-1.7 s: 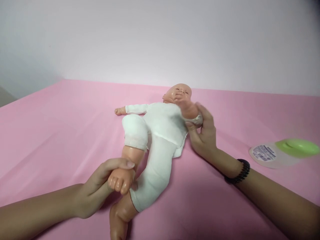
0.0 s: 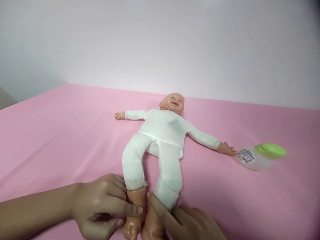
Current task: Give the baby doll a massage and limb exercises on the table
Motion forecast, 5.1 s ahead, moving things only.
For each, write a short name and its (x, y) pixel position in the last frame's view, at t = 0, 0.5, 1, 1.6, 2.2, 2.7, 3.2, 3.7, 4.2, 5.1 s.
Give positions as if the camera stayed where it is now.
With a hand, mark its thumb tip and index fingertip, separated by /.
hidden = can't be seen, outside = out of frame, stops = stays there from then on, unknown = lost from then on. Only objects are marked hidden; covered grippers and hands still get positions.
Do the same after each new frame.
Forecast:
baby doll with white cloth body: (162, 135) (166, 133) (163, 131) (163, 128) stops
left hand: (122, 224)/(155, 217) (126, 136)/(121, 115) (123, 119)/(118, 115) (152, 128)/(153, 111) (141, 114)/(141, 109) (133, 108)/(133, 106) (129, 104)/(129, 104) (125, 102)/(126, 103) (124, 103)/(126, 104) (144, 124)/(147, 115)
right hand: (161, 224)/(150, 197) (191, 217)/(196, 194) (211, 187)/(219, 170) (170, 164)/(167, 153) (175, 172)/(170, 178) (169, 200)/(165, 200) (169, 207)/(166, 209) (163, 217)/(167, 224) (166, 210)/(165, 212) (167, 178)/(158, 170)

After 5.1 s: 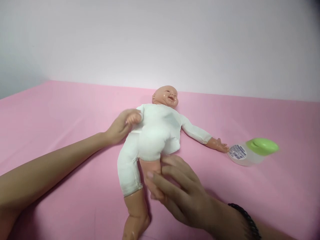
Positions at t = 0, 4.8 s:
baby doll with white cloth body: (156, 127) (158, 149)
left hand: (134, 123)/(138, 113) (151, 119)/(153, 124)
right hand: (159, 184)/(148, 177) (161, 119)/(157, 116)

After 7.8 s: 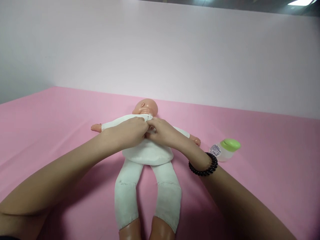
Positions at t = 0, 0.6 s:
left hand: (142, 134)/(139, 141) (142, 120)/(144, 126)
right hand: (149, 133)/(149, 134) (149, 123)/(145, 125)

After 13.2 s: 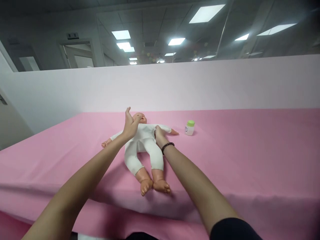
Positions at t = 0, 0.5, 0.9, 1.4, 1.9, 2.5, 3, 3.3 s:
left hand: (139, 116)/(129, 107) (140, 124)/(135, 120) unknown

